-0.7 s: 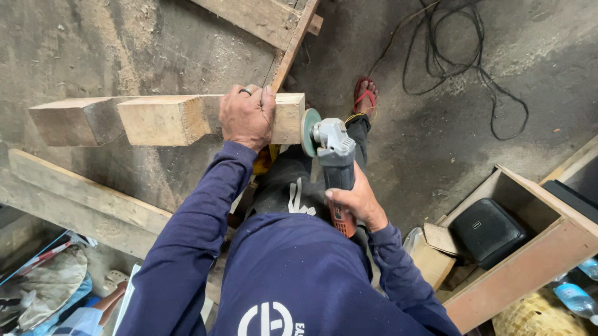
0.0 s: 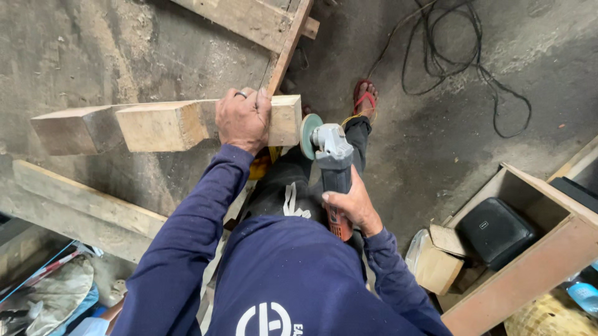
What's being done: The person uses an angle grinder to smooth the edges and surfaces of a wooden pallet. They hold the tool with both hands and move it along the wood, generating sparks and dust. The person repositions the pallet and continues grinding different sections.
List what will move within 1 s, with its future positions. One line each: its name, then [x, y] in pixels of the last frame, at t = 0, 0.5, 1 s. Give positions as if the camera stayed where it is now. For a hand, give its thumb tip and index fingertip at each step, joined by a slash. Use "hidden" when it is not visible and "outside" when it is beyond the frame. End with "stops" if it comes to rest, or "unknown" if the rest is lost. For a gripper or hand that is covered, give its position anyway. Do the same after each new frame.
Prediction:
right hand: [327, 197]/[333, 159] [328, 196]/[332, 159] [332, 187]/[336, 146]

